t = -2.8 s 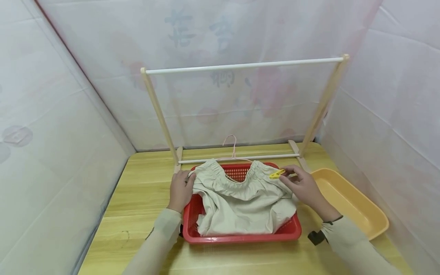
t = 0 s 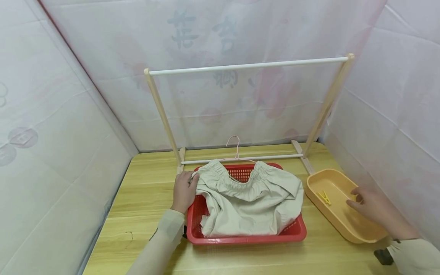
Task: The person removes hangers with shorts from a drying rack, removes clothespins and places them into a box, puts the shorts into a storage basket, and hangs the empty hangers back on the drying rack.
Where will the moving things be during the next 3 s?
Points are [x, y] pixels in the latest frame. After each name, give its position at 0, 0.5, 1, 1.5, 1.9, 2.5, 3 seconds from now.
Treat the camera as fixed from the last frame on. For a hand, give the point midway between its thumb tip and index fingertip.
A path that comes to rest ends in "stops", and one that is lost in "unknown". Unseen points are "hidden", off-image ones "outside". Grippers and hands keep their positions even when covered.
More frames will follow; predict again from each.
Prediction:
yellow clothespin: [355, 198] [346, 198] [337, 198] stops
right hand: [359, 199] [332, 179] [291, 171] [286, 178] stops

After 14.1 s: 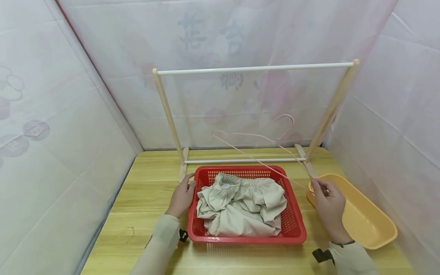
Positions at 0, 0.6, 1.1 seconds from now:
pink wire hanger: [274, 150] [259, 116] [244, 93]
right hand: [320, 183] [311, 144] [297, 113]

